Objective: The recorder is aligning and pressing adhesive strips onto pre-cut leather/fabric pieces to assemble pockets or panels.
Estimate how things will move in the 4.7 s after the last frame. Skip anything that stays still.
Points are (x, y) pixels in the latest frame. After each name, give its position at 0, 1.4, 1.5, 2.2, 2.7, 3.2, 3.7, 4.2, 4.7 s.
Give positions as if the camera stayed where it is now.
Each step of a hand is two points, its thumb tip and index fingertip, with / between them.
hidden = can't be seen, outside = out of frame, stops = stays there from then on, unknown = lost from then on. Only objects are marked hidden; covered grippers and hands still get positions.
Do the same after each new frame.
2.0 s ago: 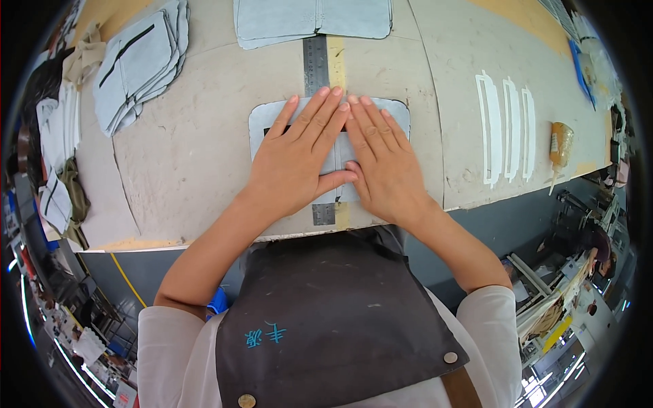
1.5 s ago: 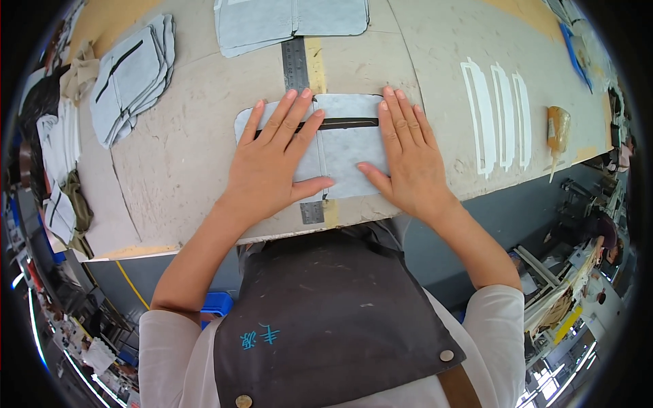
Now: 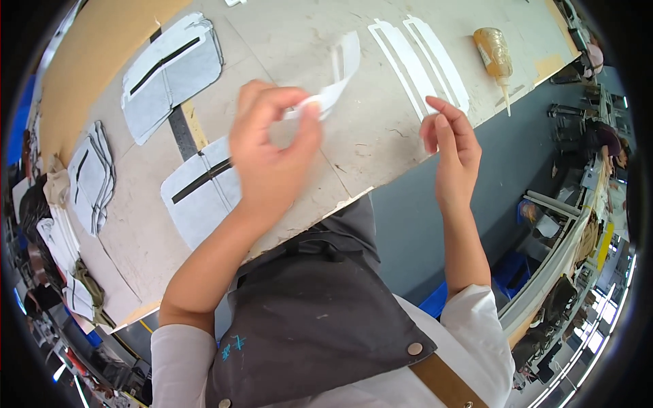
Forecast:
white slotted adhesive strip: (337, 84) (212, 165) (212, 165) (217, 162) (216, 163) (216, 162) (214, 164) (215, 162) (223, 160)
left hand: (316, 113)/(310, 106) (179, 185)/(178, 189) (181, 187)/(177, 192) (183, 186)/(180, 189) (183, 185)/(179, 193) stops
right hand: (434, 116)/(422, 100) (278, 130)/(284, 129) (278, 131)/(285, 130) (278, 122)/(289, 123) (278, 121)/(289, 123) (277, 122)/(289, 123) (278, 122)/(287, 120) (282, 126)/(290, 123) (287, 127)/(288, 119)

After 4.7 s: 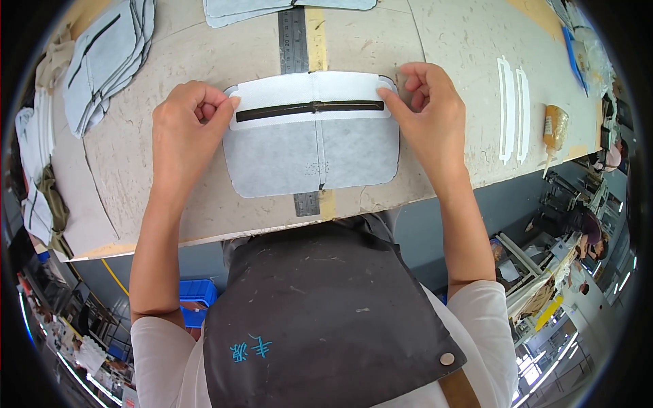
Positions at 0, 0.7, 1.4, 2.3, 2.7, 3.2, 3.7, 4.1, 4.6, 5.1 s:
right hand: (392, 95)/(398, 88) (401, 138)/(387, 106) (408, 139)/(397, 106) (290, 89)/(274, 76) (251, 97)/(249, 92) (250, 96)/(252, 93) (272, 86)/(261, 76) (413, 96)/(401, 79) (408, 136)/(390, 114) (389, 131)/(386, 108)

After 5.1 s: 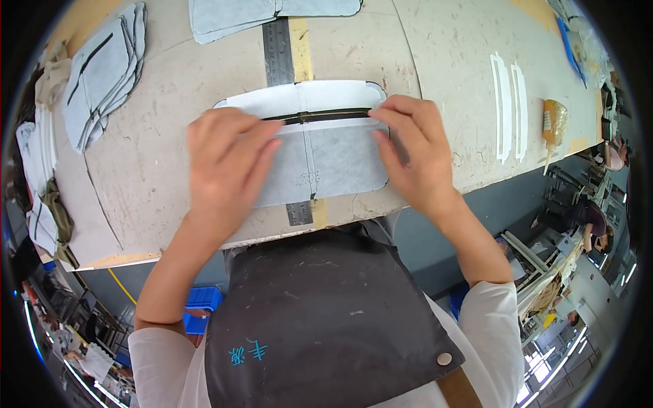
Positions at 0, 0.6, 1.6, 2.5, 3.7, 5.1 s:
left hand: (267, 145)/(272, 122) (332, 135)/(330, 127) (245, 145)/(240, 141) (239, 180)/(248, 149) (298, 115)/(301, 88) (309, 87)/(293, 91)
right hand: (383, 136)/(378, 114) (372, 150)/(365, 128) (341, 160)/(322, 133) (382, 167)/(367, 135) (334, 68)/(331, 62) (347, 82)/(346, 76)

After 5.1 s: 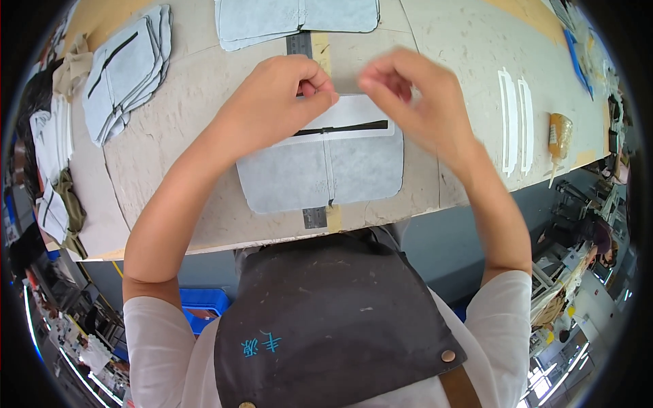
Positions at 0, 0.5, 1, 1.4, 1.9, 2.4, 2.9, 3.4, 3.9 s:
left hand: (331, 98)/(316, 101) (341, 90)/(315, 92) (337, 88)/(314, 87) (334, 88)/(316, 86) (332, 88)/(316, 88) (333, 92)/(318, 93) (334, 93)/(319, 94) (333, 95)/(320, 92) (276, 118)/(270, 115)
right hand: (366, 96)/(366, 90) (377, 149)/(373, 130) (377, 151)/(372, 129) (377, 157)/(369, 131) (377, 156)/(365, 129) (375, 151)/(361, 122) (371, 152)/(358, 128) (360, 149)/(343, 121) (359, 144)/(321, 119)

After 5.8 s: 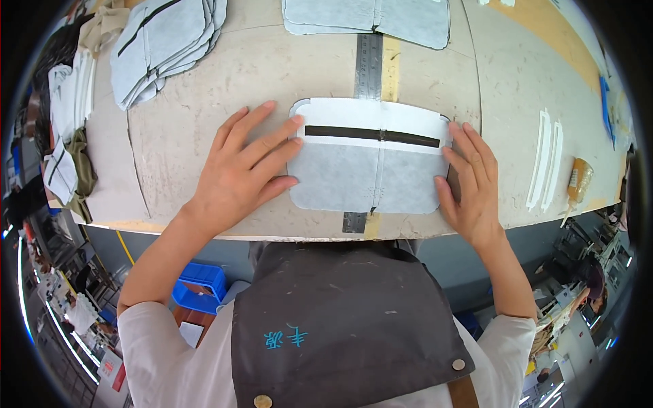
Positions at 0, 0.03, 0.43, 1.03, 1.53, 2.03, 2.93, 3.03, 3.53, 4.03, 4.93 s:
light grey slotted fabric panel: (375, 155) (375, 155) (375, 155) (381, 162) (377, 166) (372, 161) (400, 159) (400, 159) (400, 157) (378, 153) (378, 153)
white slotted adhesive strip: (380, 119) (380, 119) (380, 119) (386, 128) (381, 131) (373, 124) (407, 127) (407, 127) (407, 125) (380, 116) (380, 116)
left hand: (283, 180)/(296, 144) (283, 179)/(296, 144) (303, 163)/(322, 138) (335, 129)/(331, 117) (320, 105)/(317, 104) (316, 101)/(311, 102) (324, 110)/(322, 112) (321, 110)/(322, 114) (324, 108)/(324, 113) (335, 188)/(344, 126) (325, 137)/(344, 116)
right hand: (444, 177)/(445, 142) (446, 174)/(447, 140) (436, 171)/(434, 143) (433, 135)/(439, 108) (447, 139)/(439, 123) (445, 148)/(444, 129) (460, 142)/(460, 124) (460, 141)/(459, 125) (459, 136)/(458, 122) (394, 169)/(399, 117) (372, 167)/(370, 131)

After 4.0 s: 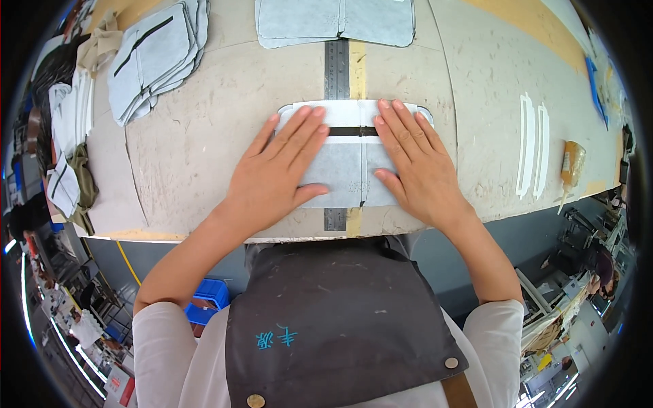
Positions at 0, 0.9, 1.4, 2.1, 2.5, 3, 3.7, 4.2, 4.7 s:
light grey slotted fabric panel: (359, 153) (359, 153) (359, 153) (360, 150) (360, 150) (356, 25) (344, 2) stops
white slotted adhesive strip: (358, 117) (358, 117) (358, 117) (359, 115) (360, 115) outside outside stops
light grey slotted fabric panel: (148, 58) (148, 58) (148, 58) (148, 58) (148, 58) (148, 58) (135, 63) (318, 122) (357, 126)
left hand: (321, 191)/(324, 130) (307, 142)/(322, 120) (309, 135)/(326, 113) (307, 116)/(321, 94) (306, 114)/(309, 102) (211, 56)/(208, 46) (178, 47)/(176, 45) (278, 99)/(270, 55) (292, 117)/(294, 114)
right hand: (377, 168)/(377, 117) (354, 168)/(348, 133) (363, 163)/(363, 116) (392, 136)/(387, 104) (420, 124)/(416, 98) (426, 6)/outside (373, 37)/(358, 33) (365, 106)/(348, 105) (410, 135)/(388, 128)

